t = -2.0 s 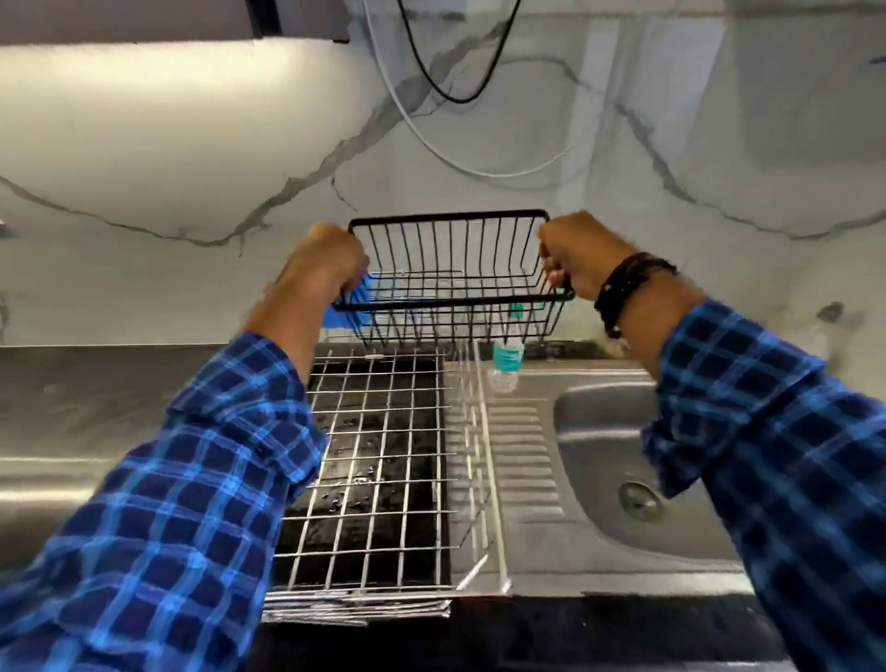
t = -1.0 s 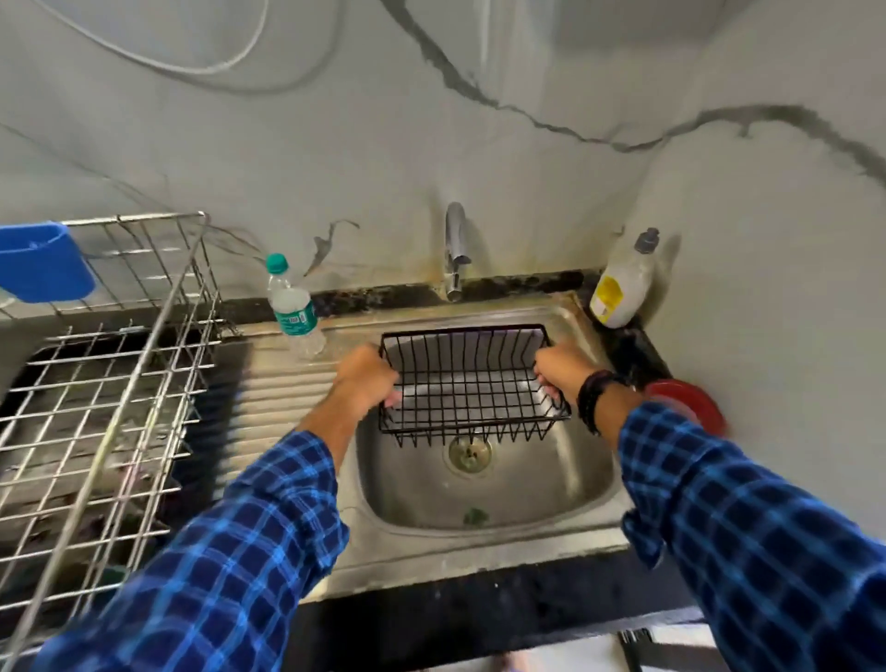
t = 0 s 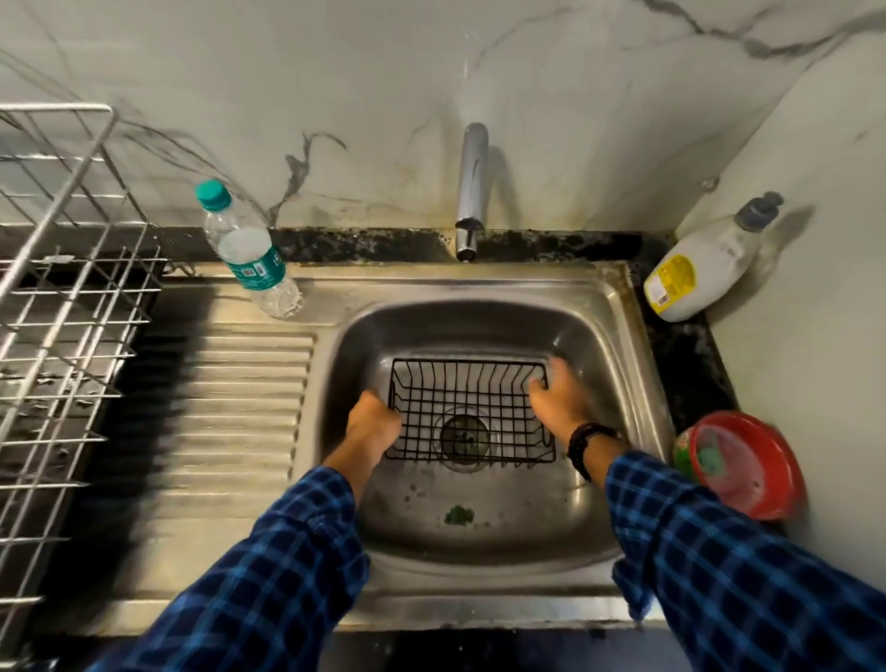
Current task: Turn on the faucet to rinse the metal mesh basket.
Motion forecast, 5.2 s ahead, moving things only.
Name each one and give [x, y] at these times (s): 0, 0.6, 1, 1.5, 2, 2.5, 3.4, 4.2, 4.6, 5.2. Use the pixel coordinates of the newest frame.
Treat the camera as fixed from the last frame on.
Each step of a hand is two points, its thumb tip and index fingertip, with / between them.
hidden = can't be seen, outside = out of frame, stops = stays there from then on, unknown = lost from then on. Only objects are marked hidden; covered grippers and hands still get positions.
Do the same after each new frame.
black wire mesh basket: [469, 412] [470, 412] [470, 412] [470, 412] [471, 391] [502, 360] [486, 334] [476, 320] [454, 330] [473, 313]
chrome faucet handle: [467, 247] [454, 244] [445, 243] [444, 250] stops
left hand: [388, 417]/[379, 403] [466, 227]/[459, 227] [443, 245]/[446, 249] [411, 306]/[411, 315] [397, 412]/[405, 402] [406, 364]/[421, 366] [377, 330]/[392, 345] [370, 340]/[397, 349] [335, 347]/[359, 334] [390, 279]/[415, 302]
right hand: [537, 381]/[552, 357] [507, 460]/[495, 456] [526, 464]/[514, 460] [512, 470]/[502, 463] [503, 443]/[513, 414] [522, 369]/[514, 364] [460, 310]/[458, 322] [420, 344]/[458, 288] [504, 292]/[502, 245] [467, 348]/[489, 264]

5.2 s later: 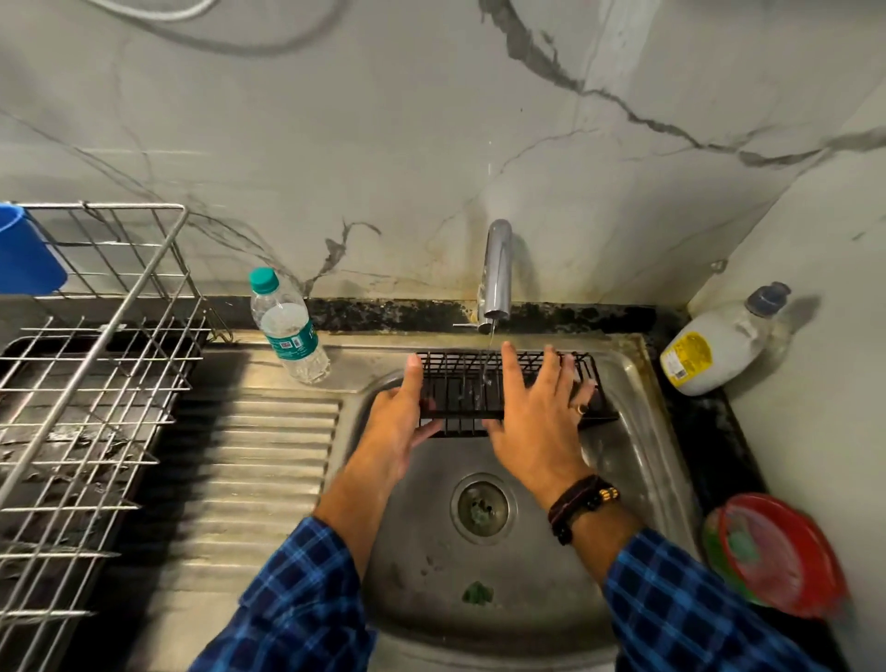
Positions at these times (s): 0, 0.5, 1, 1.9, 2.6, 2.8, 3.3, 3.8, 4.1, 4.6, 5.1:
black wire mesh basket: [498, 392] [504, 419] [486, 401] [482, 408] [522, 391] [490, 388] [472, 397] [475, 386] [483, 403] [471, 395] [490, 377]
left hand: [420, 356]/[442, 377] [420, 384]/[440, 436] [405, 375]/[421, 401] [386, 395]/[426, 402] [418, 359]/[439, 361] [404, 344]/[423, 350] [376, 413]/[408, 419] [454, 341]/[458, 361] [464, 369]/[455, 389] [405, 359]/[443, 384] [384, 324]/[405, 369]
right hand: [491, 423]/[513, 343] [537, 354]/[546, 405] [535, 359]/[561, 361] [543, 326]/[552, 335] [445, 398]/[434, 353] [527, 372]/[524, 336] [523, 345]/[540, 356] [428, 419]/[461, 362] [499, 373]/[501, 334] [498, 344]/[503, 355] [429, 396]/[464, 385]

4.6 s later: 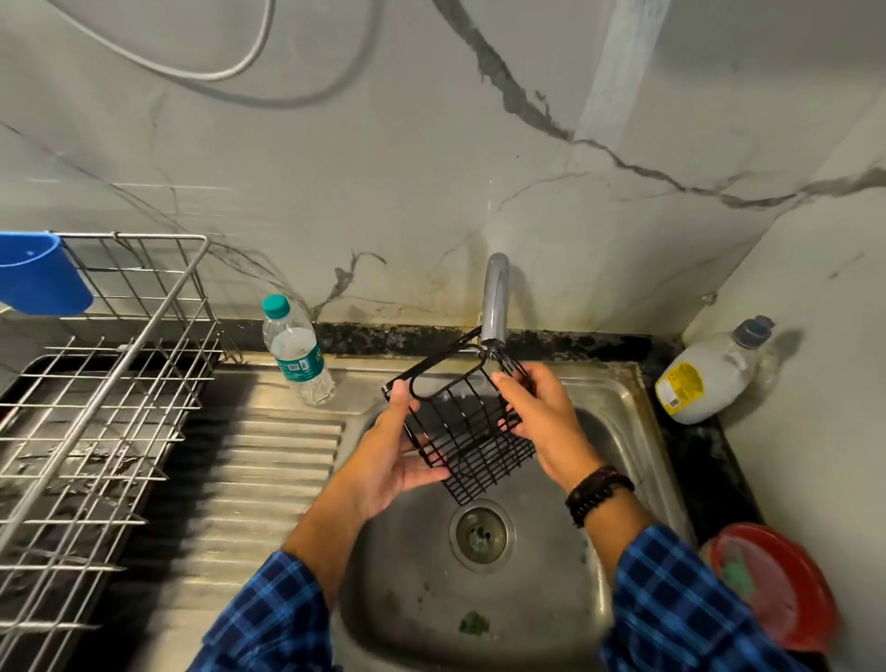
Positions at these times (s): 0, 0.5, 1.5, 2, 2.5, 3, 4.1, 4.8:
black wire mesh basket: [468, 418] [486, 401] [518, 421] [488, 436] [492, 415] [488, 432] [472, 419] [461, 435]
left hand: [406, 383]/[442, 408] [387, 350]/[405, 392] [403, 408]/[392, 436] [465, 318]/[481, 348] [438, 327]/[447, 365] [435, 337]/[447, 384] [373, 379]/[389, 401] [367, 389]/[374, 445]
right hand: [494, 370]/[500, 381] [428, 419]/[461, 409] [427, 490]/[425, 469] [436, 525]/[434, 523] [443, 570]/[428, 543] [465, 372]/[470, 342] [552, 403]/[548, 419] [580, 449]/[574, 437]

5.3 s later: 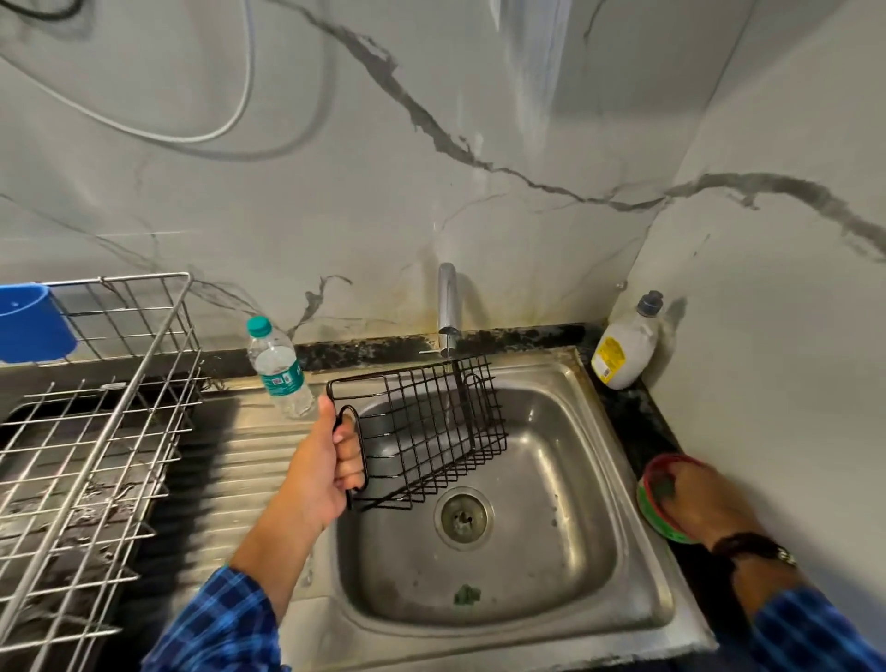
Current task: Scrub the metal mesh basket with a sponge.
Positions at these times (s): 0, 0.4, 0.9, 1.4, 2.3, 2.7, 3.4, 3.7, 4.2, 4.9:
black wire mesh basket: [419, 432] [424, 437] [433, 442] [426, 435] [485, 515] [463, 534] [460, 525] [467, 521] [464, 477] [453, 431]
small green sponge: [663, 488] [656, 494] [502, 408] [480, 400] [515, 491] [493, 504] [497, 491] [506, 484] [508, 423] [493, 424]
left hand: [324, 396]/[339, 442] [319, 412]/[337, 456] [333, 432]/[357, 472] [334, 416]/[360, 452] [410, 488]/[427, 520] [384, 512]/[404, 528] [426, 478]/[401, 483] [439, 449]/[441, 460] [374, 439]/[393, 439] [364, 405]/[381, 398]
right hand: [651, 492]/[663, 484] [661, 506]/[647, 495] [501, 412]/[497, 398] [482, 389]/[480, 382] [509, 492]/[509, 481] [498, 495]/[498, 496] [494, 489]/[492, 489] [501, 483]/[497, 482] [511, 419]/[506, 417] [492, 430]/[483, 424]

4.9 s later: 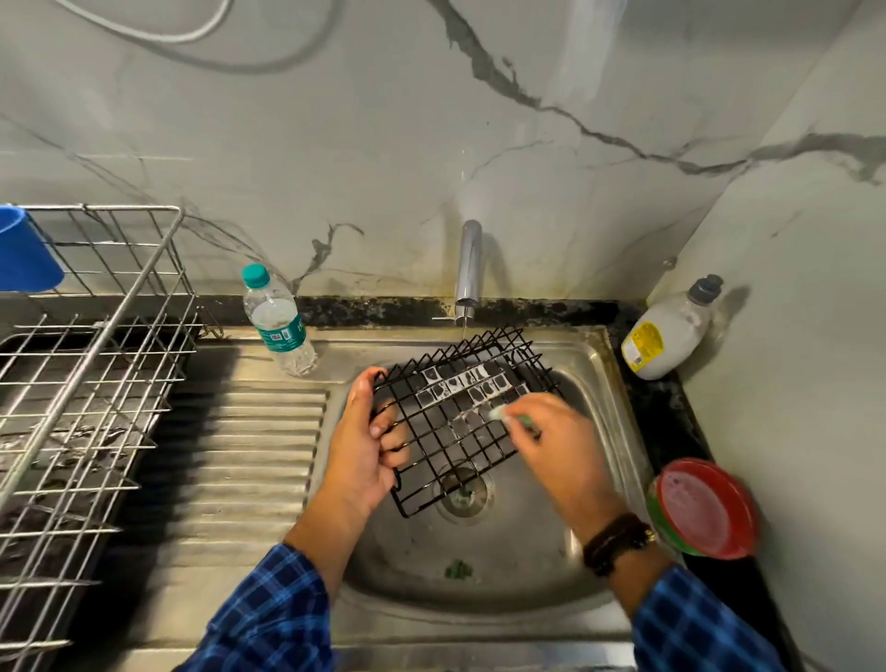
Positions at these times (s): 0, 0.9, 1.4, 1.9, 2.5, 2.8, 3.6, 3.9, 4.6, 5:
black wire mesh basket: [461, 416] [470, 446] [464, 447] [458, 440] [484, 412] [463, 414] [450, 377] [439, 381] [441, 382] [446, 408]
small green sponge: [507, 414] [496, 371] [526, 382] [546, 367] [403, 441] [472, 404] [484, 390] [528, 335] [528, 335] [567, 324]
left hand: [364, 377]/[383, 372] [395, 373]/[429, 379] [417, 396]/[444, 410] [397, 389]/[419, 400] [371, 371]/[395, 358] [353, 375]/[368, 356] [343, 382]/[339, 375] [344, 400]/[336, 417] [347, 404]/[333, 405] [337, 423]/[322, 432]
right hand: [505, 419]/[496, 411] [495, 367]/[491, 363] [523, 377]/[520, 375] [549, 359]/[541, 357] [417, 447]/[404, 434] [475, 404]/[465, 389] [483, 410]/[473, 394] [518, 360]/[518, 342] [540, 335]/[539, 328] [581, 326]/[578, 316]

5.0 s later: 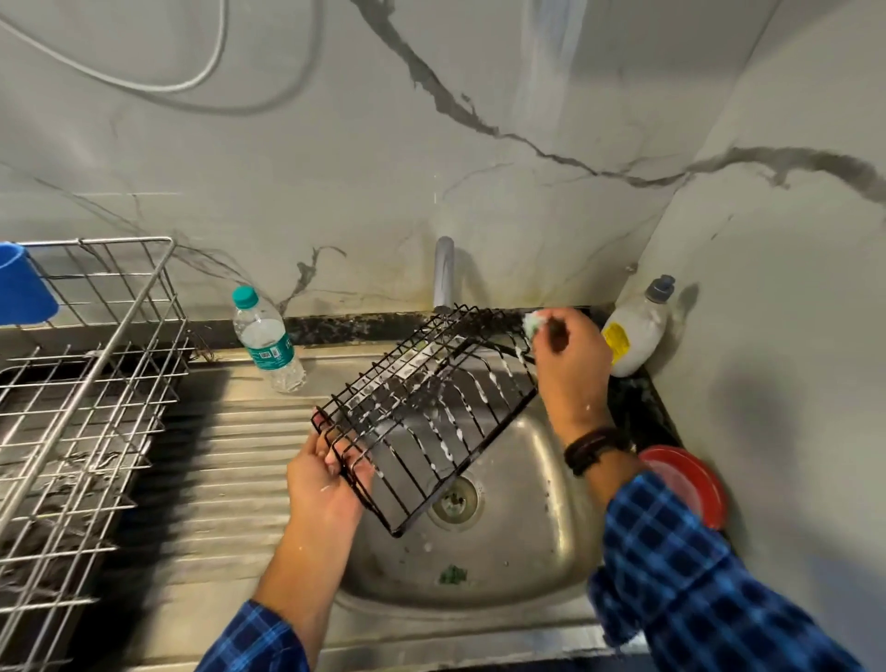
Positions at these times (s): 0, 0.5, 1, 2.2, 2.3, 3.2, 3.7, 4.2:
black wire mesh basket: [429, 410] [439, 450] [436, 456] [426, 450] [430, 456] [453, 410] [454, 437] [453, 468]
small green sponge: [533, 324] [511, 341] [474, 414] [561, 427] [566, 434] [518, 385] [557, 354] [509, 369]
left hand: [326, 430]/[312, 437] [323, 426]/[320, 431] [328, 433]/[334, 424] [325, 428]/[347, 429] [326, 431]/[347, 426] [340, 432]/[339, 441] [341, 429]/[341, 420] [357, 419]/[382, 400]
right hand: [546, 325]/[543, 317] [518, 333]/[509, 333] [482, 430]/[466, 411] [579, 448]/[568, 438] [582, 459]/[574, 450] [521, 420]/[512, 410] [578, 361]/[570, 333] [512, 366]/[501, 353]

